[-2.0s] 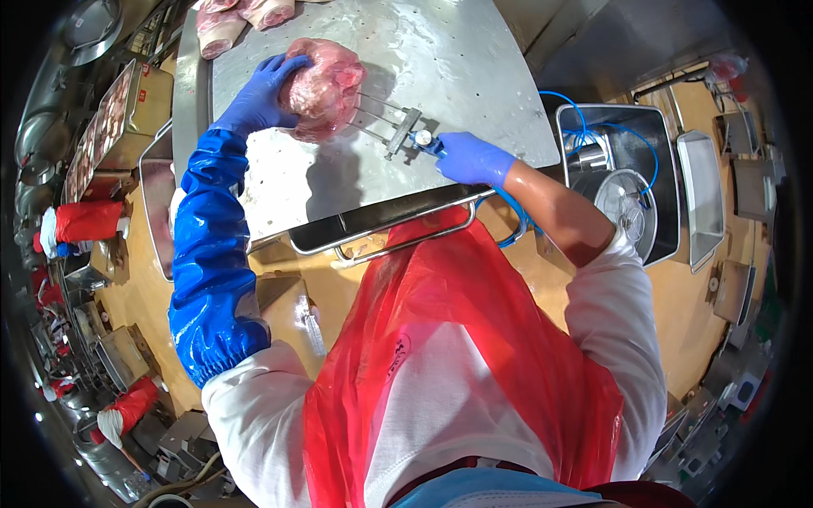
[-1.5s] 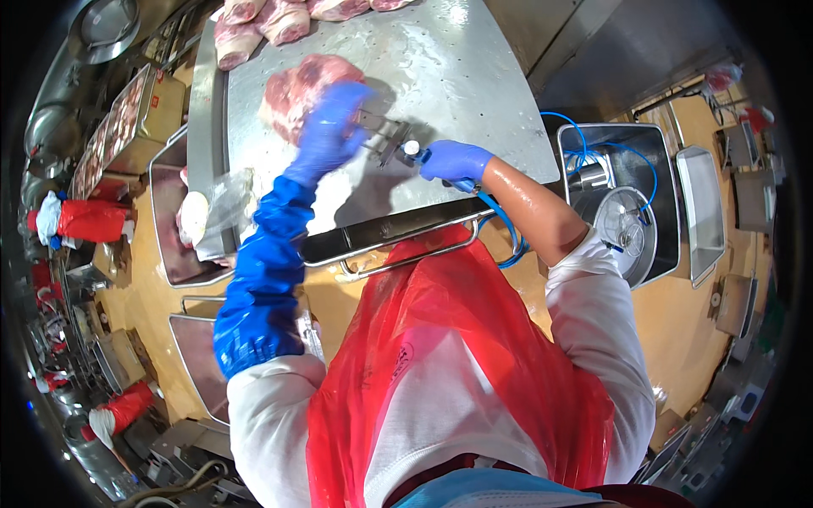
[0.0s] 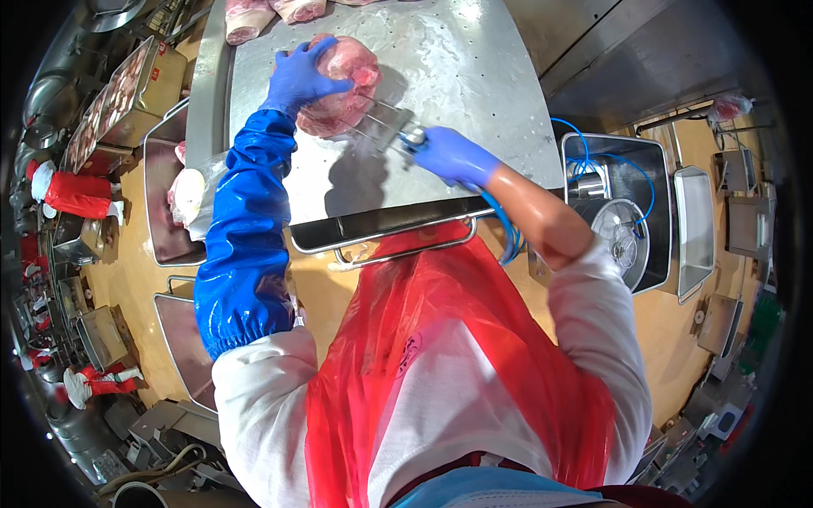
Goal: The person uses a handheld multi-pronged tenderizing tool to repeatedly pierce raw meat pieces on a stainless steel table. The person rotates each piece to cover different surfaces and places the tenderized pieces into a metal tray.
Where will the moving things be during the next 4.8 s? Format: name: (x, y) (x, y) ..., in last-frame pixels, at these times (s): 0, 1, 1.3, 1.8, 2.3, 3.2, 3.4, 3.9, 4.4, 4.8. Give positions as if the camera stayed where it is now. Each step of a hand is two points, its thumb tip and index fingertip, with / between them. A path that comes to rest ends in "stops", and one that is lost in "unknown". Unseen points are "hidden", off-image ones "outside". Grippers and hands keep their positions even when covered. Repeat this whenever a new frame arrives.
three-pronged metal injector tool with blue handle: (399, 137) (393, 129) (463, 175) (507, 178) (505, 195) (496, 241) (451, 201) (388, 173) (409, 187) (406, 188)
raw pork knuckle with pale skin: (335, 86) (320, 79) (324, 93) (272, 157) (309, 142) (378, 126) (368, 126) (337, 120) stops
left hand: (350, 87)/(335, 41) (381, 78)/(383, 37) (339, 84)/(342, 44) (313, 212)/(299, 212) (329, 173)/(327, 116) (416, 104)/(405, 74) (407, 103)/(398, 72) (350, 87)/(346, 63) (373, 95)/(366, 66) (370, 98)/(364, 71)
right hand: (413, 157)/(421, 157) (416, 151)/(423, 153) (486, 208)/(480, 200) (511, 220)/(511, 196) (504, 236)/(504, 207) (514, 271)/(512, 235) (478, 238)/(471, 203) (414, 220)/(413, 213) (432, 219)/(428, 212) (435, 223)/(432, 204)

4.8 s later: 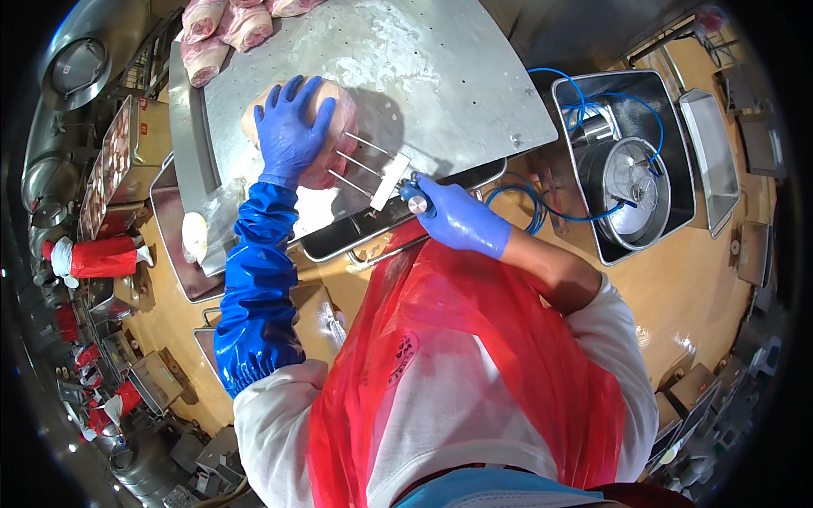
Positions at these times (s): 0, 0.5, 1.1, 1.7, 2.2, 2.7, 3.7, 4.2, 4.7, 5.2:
three-pronged metal injector tool with blue handle: (390, 182) (464, 199) (379, 171) (388, 185) (489, 212) (434, 188) (405, 187) (437, 181) (421, 165) (431, 178)
left hand: (330, 105)/(317, 80) (331, 136)/(335, 104) (312, 132)/(318, 100) (322, 115)/(286, 93) (330, 110)/(307, 80) (321, 120)/(316, 85) (315, 128)/(315, 92) (321, 143)/(326, 104) (338, 136)/(336, 102) (353, 129)/(324, 81)
right hand: (426, 209)/(421, 191) (499, 221)/(481, 200) (417, 203)/(415, 191) (425, 219)/(426, 219) (511, 238)/(497, 221) (465, 212)/(452, 195) (446, 214)/(430, 190) (473, 207)/(454, 197) (448, 192)/(441, 186) (450, 199)/(449, 200)

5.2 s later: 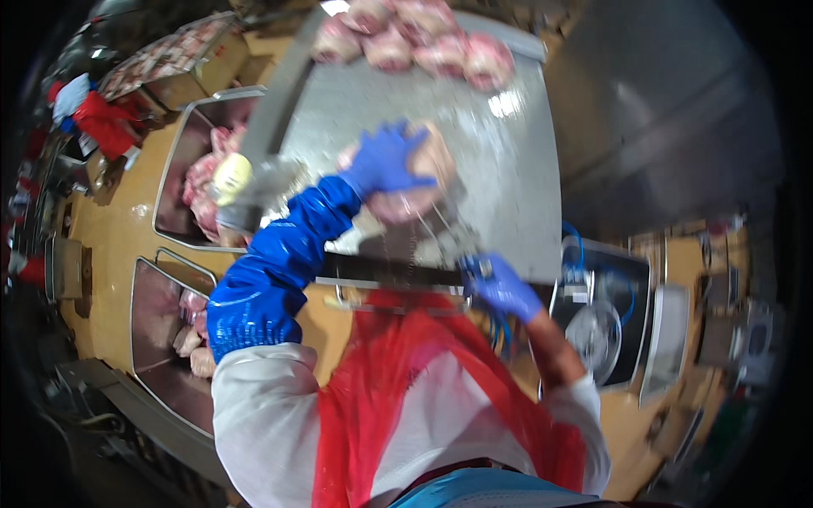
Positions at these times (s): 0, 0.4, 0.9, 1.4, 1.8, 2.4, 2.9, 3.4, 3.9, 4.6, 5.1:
three-pronged metal injector tool with blue handle: (462, 260) (522, 306) (554, 289) (537, 288) (518, 296) (522, 294) (552, 285) (520, 280) (490, 236) (476, 198) (467, 198)
raw pork knuckle with pale skin: (404, 171) (412, 189) (377, 273) (383, 286) hidden hidden hidden hidden hidden hidden hidden
raw pork knuckle with pale skin: (488, 61) hidden hidden hidden hidden (433, 53) (421, 48) (436, 135) (414, 144) (409, 145) (396, 129)
left hand: (431, 188)/(431, 137) (425, 210)/(422, 154) (336, 306)/(353, 273) (351, 300)/(364, 295) (372, 284)/(380, 279) (458, 41)/(455, 29) (463, 40)/(463, 41) (452, 102)/(427, 79) (419, 108)/(389, 93) (410, 113)/(383, 101) (450, 141)/(451, 127)
right hand: (470, 284)/(466, 283) (527, 335)/(520, 318) (548, 320)/(545, 303) (530, 319)/(526, 303) (505, 327)/(508, 313) (522, 312)/(529, 296) (547, 302)/(557, 286) (510, 307)/(523, 288) (498, 262)/(496, 259) (483, 223)/(479, 220) (480, 230)/(473, 226)

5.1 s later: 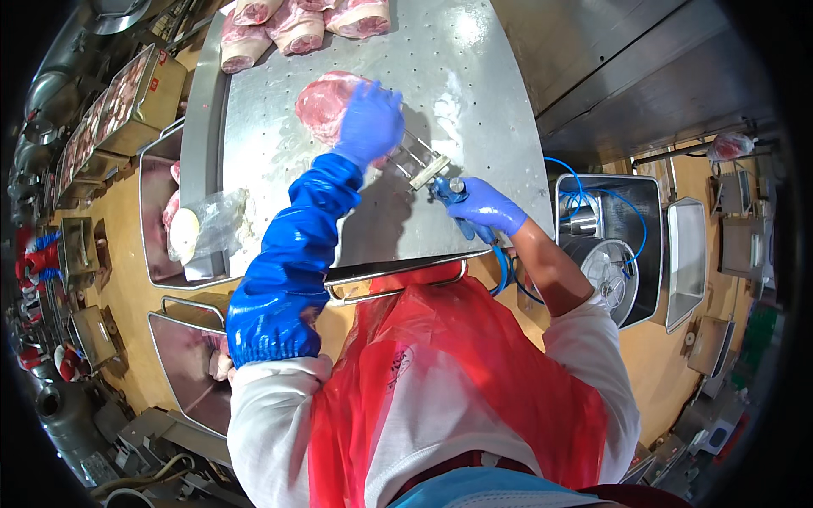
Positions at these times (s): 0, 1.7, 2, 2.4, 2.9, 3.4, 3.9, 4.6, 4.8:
three-pronged metal injector tool with blue handle: (429, 173) (453, 200) (462, 214) (457, 217) (447, 203) (421, 167) (432, 173) (477, 208) (463, 196)
raw pork knuckle with pale skin: (338, 112) (360, 118) (364, 120) (362, 120) (364, 119) (358, 118) (347, 111) (359, 117) (359, 117)
left hand: (395, 113)/(393, 95) (375, 102)/(364, 79) (378, 101)/(365, 76) (377, 100)/(364, 75) (375, 102)/(362, 77) (366, 98)/(354, 75) (424, 157)/(431, 140) (379, 106)/(359, 71) (380, 106)/(358, 71)
right hand: (451, 207)/(444, 202) (478, 239)/(466, 223) (481, 245)/(471, 228) (475, 249)/(467, 232) (468, 243)/(456, 228) (444, 199)/(447, 202) (447, 203)/(456, 209) (497, 239)/(487, 223) (490, 227)/(480, 213)

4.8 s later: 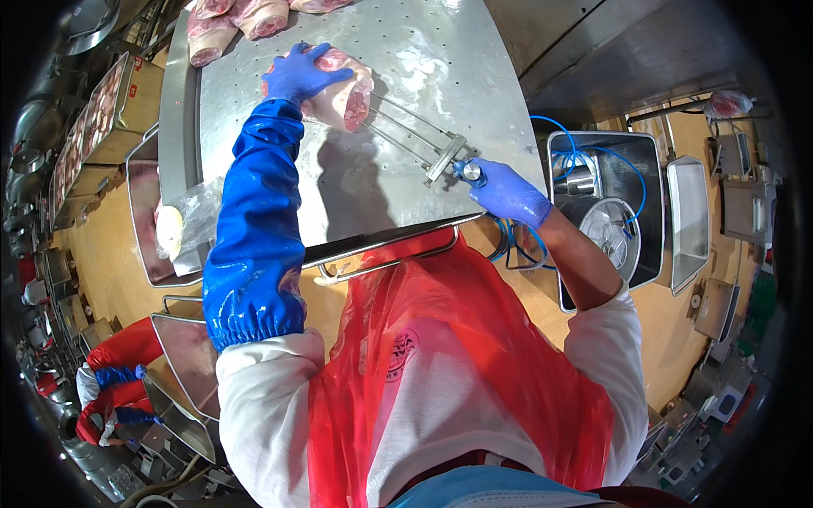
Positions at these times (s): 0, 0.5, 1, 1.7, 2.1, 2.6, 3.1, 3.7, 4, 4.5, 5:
three-pronged metal injector tool with blue handle: (446, 159) (401, 131) (390, 126) (392, 137) (398, 136) (387, 126) (466, 218) (401, 153) (354, 127) (374, 130) (372, 133)
raw pork knuckle with pale skin: (332, 90) (327, 90) (325, 87) (315, 84) (312, 85) (304, 79) (304, 132) (329, 138) stops
left hand: (350, 76)/(326, 45) (346, 76)/(324, 48) (342, 75)/(319, 48) (395, 112)/(406, 100) (397, 110)/(405, 100) (374, 82)/(370, 72) (257, 116)/(260, 103) (303, 108)/(315, 84) (305, 108)/(316, 84) stops
right hand: (477, 189)/(466, 176) (431, 160)/(427, 148) (412, 154)/(414, 149) (407, 167)/(411, 166) (418, 163)/(424, 165) (404, 158)/(408, 156) (480, 254)/(477, 233) (414, 180)/(451, 189) (371, 151)/(410, 152) (413, 165)/(415, 160) (410, 164)/(418, 160)

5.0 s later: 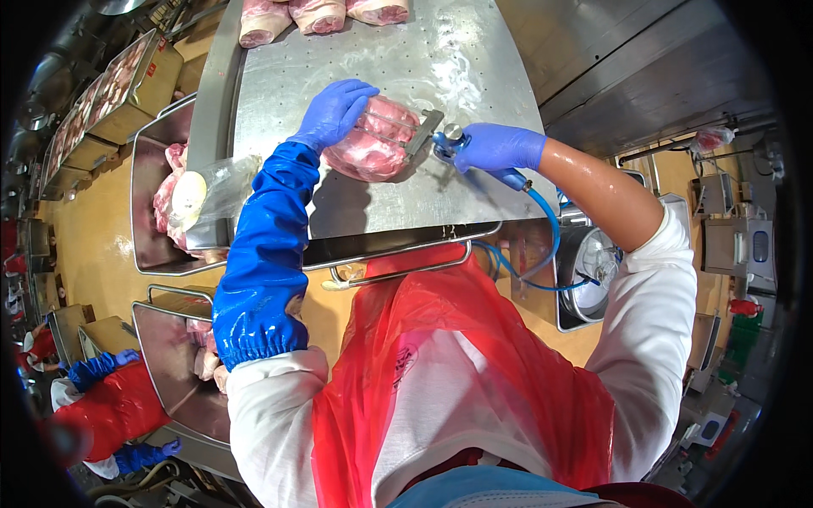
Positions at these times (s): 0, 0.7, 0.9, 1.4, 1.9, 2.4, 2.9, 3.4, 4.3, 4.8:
three-pronged metal injector tool with blue handle: (426, 133) (473, 159) (421, 136) (418, 141) (422, 140) (490, 179) (451, 156) (433, 153) (430, 157) (481, 189)
raw pork knuckle with pale skin: (371, 140) (372, 139) (366, 138) (364, 136) (363, 136) (365, 137) (365, 137) (346, 126) (361, 139) (367, 141)
left hand: (365, 100)/(373, 90) (370, 106)/(378, 94) (362, 102)/(371, 91) (375, 109)/(381, 97) (376, 111)/(383, 98) (369, 105)/(375, 96) (368, 109)/(375, 100) (418, 140)/(424, 120) (366, 112)/(359, 93) (370, 111)/(364, 96)
right hand: (457, 165)/(462, 164) (504, 187)/(506, 191) (459, 166)/(467, 169) (450, 175)/(457, 176) (457, 173)/(465, 174) (513, 203)/(505, 197) (488, 184)/(483, 186) (465, 188)/(464, 186) (458, 183)/(456, 182) (503, 213)/(493, 189)

